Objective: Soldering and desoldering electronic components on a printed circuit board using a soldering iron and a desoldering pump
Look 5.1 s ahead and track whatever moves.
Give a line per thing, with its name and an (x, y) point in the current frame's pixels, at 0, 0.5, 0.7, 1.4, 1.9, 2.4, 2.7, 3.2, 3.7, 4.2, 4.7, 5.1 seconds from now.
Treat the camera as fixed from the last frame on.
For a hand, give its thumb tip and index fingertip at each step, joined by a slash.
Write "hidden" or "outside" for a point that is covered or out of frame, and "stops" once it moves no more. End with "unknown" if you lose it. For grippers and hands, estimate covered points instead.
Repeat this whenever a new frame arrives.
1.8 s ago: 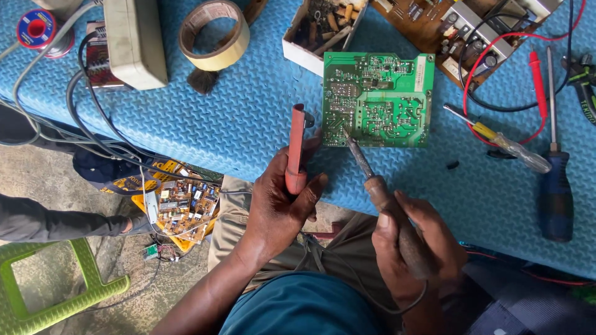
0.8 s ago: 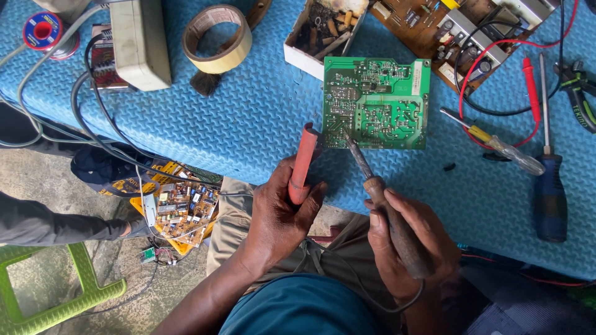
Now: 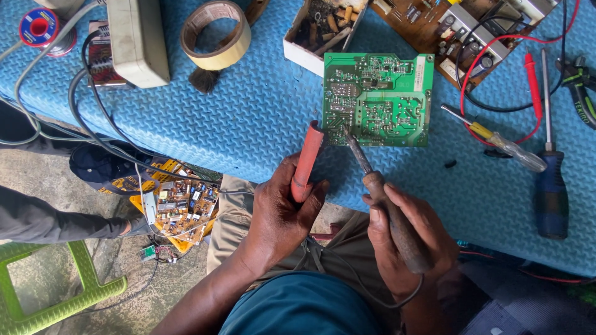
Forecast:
red desoldering pump: (303, 178) (304, 179) (303, 178) (304, 179) (304, 178) (305, 180) (305, 180) (301, 176) (259, 166) (274, 183) (264, 195) (275, 188)
left hand: (322, 185)/(314, 164) (323, 187)/(315, 162) (322, 185)/(314, 161) (324, 186)/(317, 159) (323, 185)/(318, 158) (323, 187)/(320, 162) (324, 188)/(319, 162) (322, 183)/(317, 158) (257, 165)/(283, 139) (269, 193)/(285, 134) (204, 198)/(275, 228) (279, 197)/(285, 206)
right hand: (378, 210)/(386, 191) (385, 205)/(388, 187) (373, 212)/(382, 191) (378, 209)/(391, 189) (382, 210)/(393, 189) (376, 211)/(389, 191) (372, 213)/(388, 192) (366, 214)/(384, 195) (366, 213)/(383, 196) (370, 223)/(386, 202) stops

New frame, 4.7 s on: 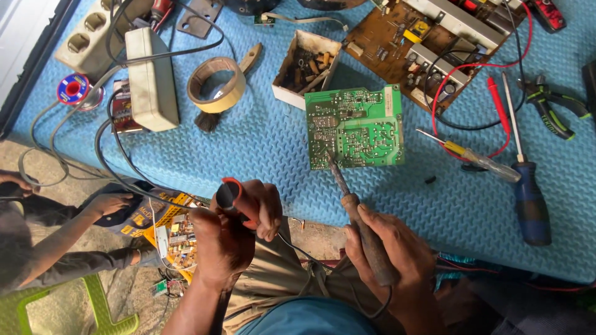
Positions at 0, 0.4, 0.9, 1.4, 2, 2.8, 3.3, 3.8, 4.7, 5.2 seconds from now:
wooden-handled soldering iron: (360, 221) (360, 221) (358, 219) (359, 217) (358, 217) (378, 223) (369, 218) (364, 216) (372, 208) (377, 205)
red desoldering pump: (246, 205) (253, 197) (268, 119) (280, 114) (288, 116) (197, 149) (272, 183) (277, 193) (282, 194) (283, 194)
left hand: (192, 206)/(259, 235) (254, 203)/(264, 213) (282, 143)/(242, 74) (291, 141)/(257, 67) (297, 142)/(274, 68) (214, 163)/(214, 141) (286, 184)/(293, 154) (292, 194)/(293, 173) (297, 197)/(300, 172) (297, 199)/(300, 170)
right hand: (350, 233)/(362, 212) (348, 231)/(363, 212) (349, 230)/(361, 210) (347, 228)/(361, 208) (347, 230)/(362, 208) (373, 232)/(388, 215) (363, 227)/(376, 210) (359, 225)/(369, 208) (366, 221)/(373, 204) (372, 217)/(378, 197)

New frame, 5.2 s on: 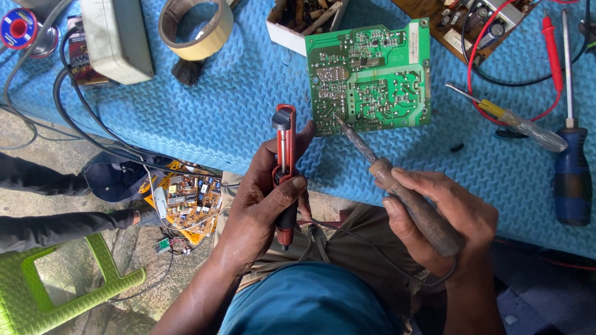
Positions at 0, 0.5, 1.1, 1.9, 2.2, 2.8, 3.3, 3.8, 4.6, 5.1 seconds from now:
wooden-handled soldering iron: (398, 186) (385, 194) (385, 194) (392, 196) (392, 196) (392, 198) (410, 214) (408, 206) (401, 197) (406, 190)
red desoldering pump: (285, 173) (285, 173) (239, 188) (261, 86) (273, 92) (287, 104) (291, 131) (201, 143) (288, 158) (281, 156)
left hand: (302, 180)/(306, 143) (303, 178)/(306, 143) (209, 187)/(266, 216) (297, 123)/(218, 10) (310, 123)/(229, 16) (318, 132)/(256, 28) (322, 148)/(317, 77) (255, 160)/(217, 98) (310, 166)/(311, 135) (306, 164)/(302, 142)
right hand: (391, 201)/(399, 177) (375, 208)/(385, 186) (375, 209)/(385, 187) (380, 213)/(393, 187) (379, 214)/(391, 189) (379, 215)/(389, 189) (391, 220)/(404, 199) (399, 217)/(414, 198) (392, 211)/(401, 188) (396, 206)/(400, 181)

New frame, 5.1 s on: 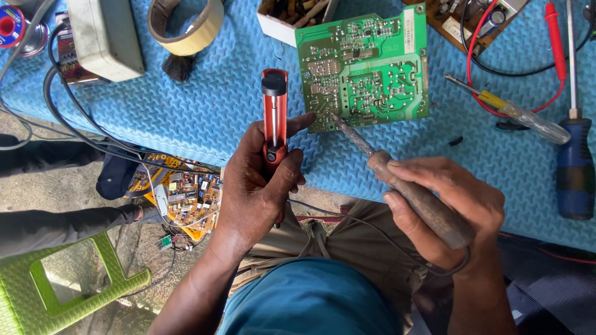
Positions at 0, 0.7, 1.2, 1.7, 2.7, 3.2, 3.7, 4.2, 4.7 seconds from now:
wooden-handled soldering iron: (401, 180) (407, 175) (407, 177) (410, 179) (411, 182) (441, 204) (405, 203) (397, 198) (404, 193)
red desoldering pump: (274, 147) (239, 152) (240, 171) (236, 85) (262, 107) (249, 164) (257, 168) (280, 173) (285, 174)
left hand: (300, 154)/(295, 133) (181, 150)/(276, 168) (236, 178)/(247, 167) (286, 122)/(195, 12) (293, 136)/(254, 39) (295, 182)/(304, 132) (292, 175)/(294, 151) (305, 179)/(310, 151) (309, 181)/(317, 155)
right hand: (392, 196)/(396, 170) (398, 189)/(396, 167) (397, 191)/(395, 169) (401, 196)/(399, 171) (403, 201)/(401, 176) (427, 222)/(441, 199) (400, 216)/(411, 191) (392, 208)/(399, 185) (399, 194)/(401, 174)

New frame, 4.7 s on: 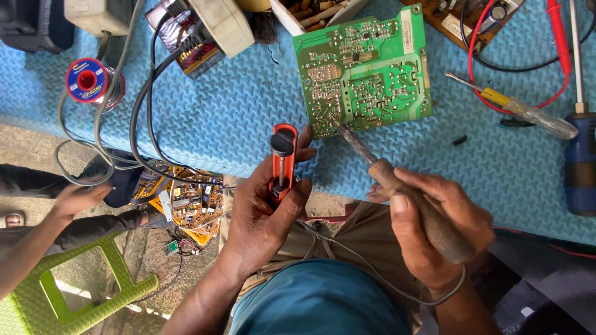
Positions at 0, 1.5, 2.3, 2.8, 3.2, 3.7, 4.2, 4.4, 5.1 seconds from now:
wooden-handled soldering iron: (403, 190) (398, 190) (396, 191) (398, 191) (399, 192) (401, 192) (478, 251) (455, 233) (419, 177)
red desoldering pump: (281, 175) (209, 113) (239, 110) (241, 112) (240, 127) (260, 134) (312, 163) (177, 204) (260, 154)
left hand: (306, 182)/(313, 154) (248, 148)/(224, 53) (280, 140)/(186, 19) (279, 138)/(203, 23) (281, 147)/(184, 47) (298, 156)/(219, 51) (337, 166)/(346, 79) (92, 194)/(226, 176) (287, 162)/(283, 130)
right hand: (399, 192)/(400, 170) (388, 200)/(395, 179) (387, 204)/(394, 181) (388, 206)/(395, 181) (387, 205)/(396, 183) (389, 205)/(396, 182) (476, 271)/(488, 243) (447, 250)/(467, 223) (415, 189)/(422, 163)

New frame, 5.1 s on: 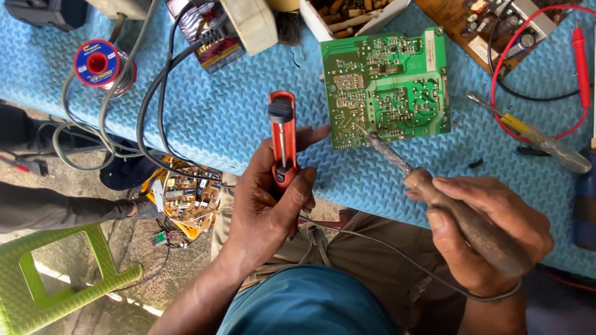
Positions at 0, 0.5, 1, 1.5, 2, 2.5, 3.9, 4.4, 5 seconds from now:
wooden-handled soldering iron: (442, 198) (438, 195) (435, 191) (440, 185) (436, 194) (421, 204) (431, 213) (433, 214) (463, 271)
red desoldering pump: (284, 160) (296, 169) (293, 169) (295, 169) (297, 169) (298, 169) (287, 110) (315, 111) (380, 181)
left hand: (312, 171)/(309, 138) (315, 187)/(312, 165) (311, 184)/(315, 153) (313, 185)/(317, 155) (315, 186)/(316, 157) (313, 186)/(316, 159) (332, 148)/(251, 18) (352, 146)/(281, 18) (369, 222)/(422, 103)
right hand: (437, 210)/(446, 184) (434, 208)/(440, 181) (425, 206)/(428, 189) (431, 198)/(435, 174) (432, 204)/(434, 177) (415, 212)/(423, 189) (418, 224)/(427, 199) (421, 224)/(430, 198) (449, 281)/(450, 256)

